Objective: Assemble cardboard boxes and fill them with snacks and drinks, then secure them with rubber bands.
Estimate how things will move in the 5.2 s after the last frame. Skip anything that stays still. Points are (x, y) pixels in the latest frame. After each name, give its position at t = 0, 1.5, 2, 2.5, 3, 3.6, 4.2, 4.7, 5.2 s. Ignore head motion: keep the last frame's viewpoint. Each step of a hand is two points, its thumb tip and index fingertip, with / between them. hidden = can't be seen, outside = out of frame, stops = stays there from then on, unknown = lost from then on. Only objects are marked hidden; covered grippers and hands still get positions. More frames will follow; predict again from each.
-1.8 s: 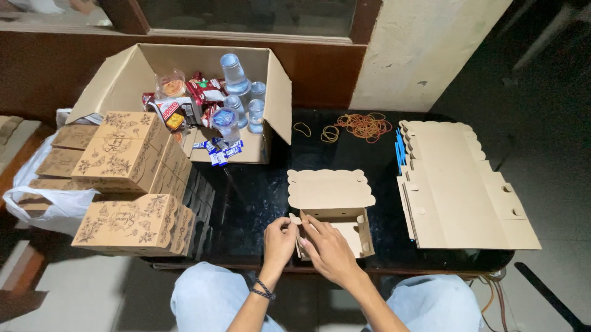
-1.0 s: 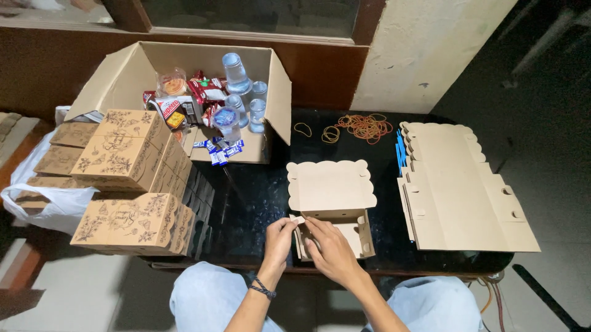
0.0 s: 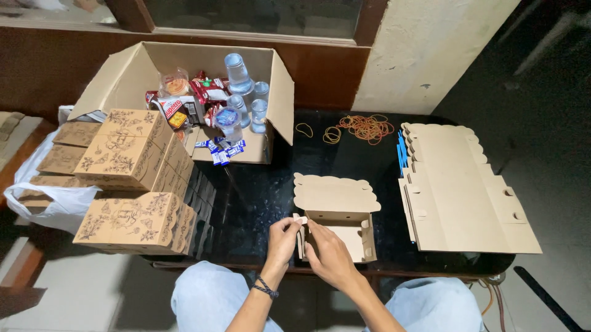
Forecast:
small cardboard box with scalloped lid: (337, 219) (338, 221) (337, 221) (334, 223) (335, 226) (335, 221) (334, 235) stops
left hand: (300, 220)/(304, 229) (297, 223)/(302, 227) (299, 226)/(305, 229) (307, 222)/(299, 234) (307, 223)/(298, 226) (299, 205)/(291, 181) (304, 211)/(304, 219) (302, 214)/(308, 209) (306, 212)/(307, 206)
right hand: (306, 244)/(305, 220) (302, 248)/(306, 218) (302, 251)/(302, 222) (350, 221)/(345, 219) (358, 212)/(367, 206) (372, 208)/(375, 199) (378, 219)/(374, 222) (372, 216)/(372, 212) (369, 215)/(396, 186)

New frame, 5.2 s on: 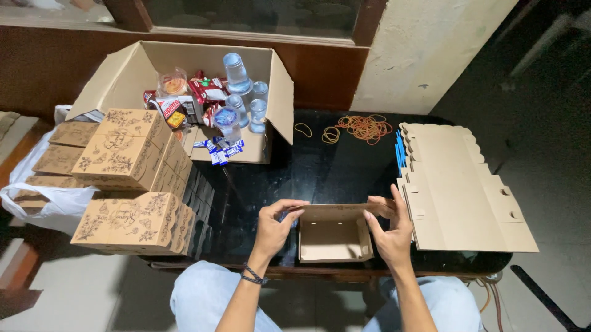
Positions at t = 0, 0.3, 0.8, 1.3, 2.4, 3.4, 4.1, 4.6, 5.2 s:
small cardboard box with scalloped lid: (335, 231) (331, 231) (349, 230) (339, 230) (328, 225) (352, 231) (360, 225) stops
left hand: (304, 210)/(305, 204) (304, 213)/(309, 211) (308, 224)/(316, 221) (300, 220)/(310, 220) (290, 212)/(296, 206) (306, 225)/(317, 220) (317, 225)/(318, 218) (318, 226)/(319, 225) (317, 223)/(319, 224)
right hand: (367, 213)/(394, 184) (349, 222)/(353, 210) (317, 225)/(316, 217) (338, 220)/(335, 223) (374, 209)/(373, 206) (319, 232)/(316, 222) (332, 227)/(329, 222) (330, 228)/(326, 223) (328, 229)/(327, 229)

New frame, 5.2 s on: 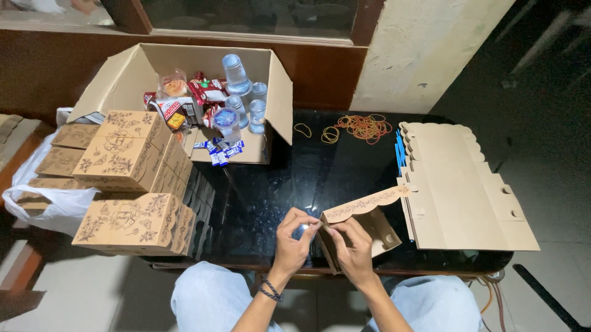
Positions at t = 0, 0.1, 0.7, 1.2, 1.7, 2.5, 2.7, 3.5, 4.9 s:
small cardboard box with scalloped lid: (362, 226) (362, 226) (362, 224) (363, 225) (362, 228) (362, 223) (354, 234) (301, 243) (312, 236)
left hand: (318, 223)/(319, 223) (318, 223)/(320, 223) (318, 224)/(323, 222) (321, 226)/(325, 223) (320, 230)/(322, 227) (320, 226)/(316, 212) (310, 220)/(311, 212) (259, 203)/(262, 196) (352, 235)/(351, 236)
right hand: (329, 229)/(327, 228) (329, 229)/(327, 228) (330, 229)/(327, 224) (330, 229)/(327, 222) (331, 230)/(325, 225) (332, 227)/(325, 225) (326, 230)/(318, 220) (349, 234)/(344, 216) (350, 241)/(354, 241)

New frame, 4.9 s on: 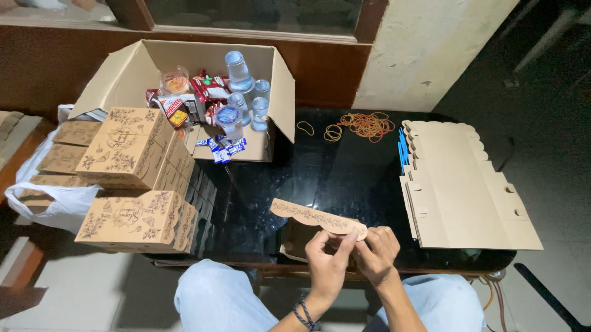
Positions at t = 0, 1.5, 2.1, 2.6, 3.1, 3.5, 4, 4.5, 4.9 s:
small cardboard box with scalloped lid: (314, 233) (304, 220) stops
left hand: (354, 233)/(353, 234) (336, 230)/(325, 225) (338, 228)/(339, 224) (337, 227)/(340, 225) (337, 227)/(340, 226) (339, 229)/(341, 226) (338, 230)/(340, 222) (338, 237)/(341, 221) (341, 242)/(339, 220)
right hand: (351, 239)/(356, 239) (352, 225)/(351, 220) (347, 226)/(344, 221) stops

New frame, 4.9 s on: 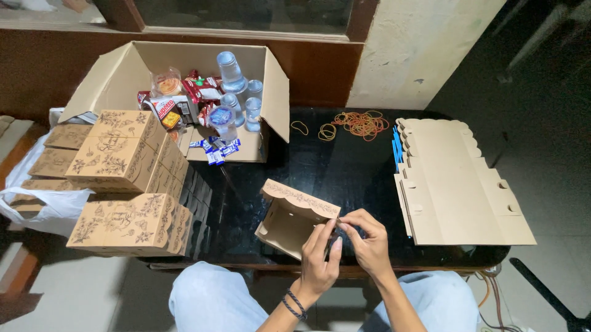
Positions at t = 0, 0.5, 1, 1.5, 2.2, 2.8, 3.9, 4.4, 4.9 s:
small cardboard box with scalloped lid: (295, 219) (302, 221) (305, 219) (312, 219) (327, 229) (325, 226) (320, 213) (323, 201) (321, 199)
left hand: (337, 241)/(335, 220) (344, 250)/(338, 222) (346, 246)/(341, 221) (348, 250)/(347, 222) (285, 216)/(275, 198) (298, 225)/(302, 211) (283, 230)/(276, 249) (290, 217)/(287, 229) (235, 131)/(208, 113)
right hand: (342, 223)/(337, 223) (337, 229)/(340, 225) (341, 226)/(342, 226) (360, 216)/(361, 221) (375, 212)/(376, 210) (347, 237)/(347, 216) (354, 233)/(363, 248) (351, 219)/(359, 234) (361, 209)/(366, 218)

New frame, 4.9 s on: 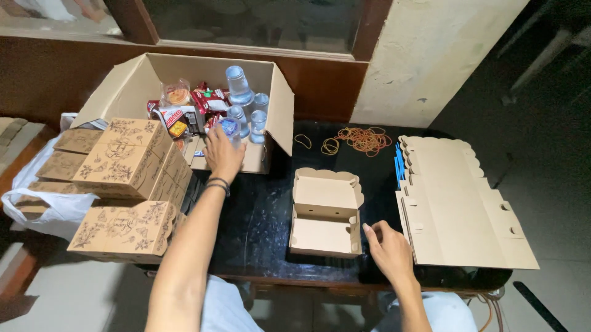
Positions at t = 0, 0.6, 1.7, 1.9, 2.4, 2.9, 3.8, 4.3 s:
small cardboard box with scalloped lid: (326, 214) (326, 214) (326, 214) (332, 215) (331, 222) stops
sealed water cup with blue lid: (229, 133) (223, 116) (373, 234) (371, 233) (356, 234) (353, 235) (346, 240) (345, 243)
left hand: (244, 144)/(219, 125) (235, 119)/(200, 101) (305, 237)/(297, 217) (309, 242)/(298, 225) (300, 245)/(303, 221) (302, 250)/(307, 237) (308, 248)/(313, 240) (310, 256)/(308, 239)
right hand: (367, 227)/(372, 236) (368, 225)/(368, 227) (356, 244)/(388, 219) (357, 238)/(387, 216) (345, 239)/(370, 221) (344, 241)/(366, 222) (329, 246)/(338, 243) (329, 248)/(335, 245)

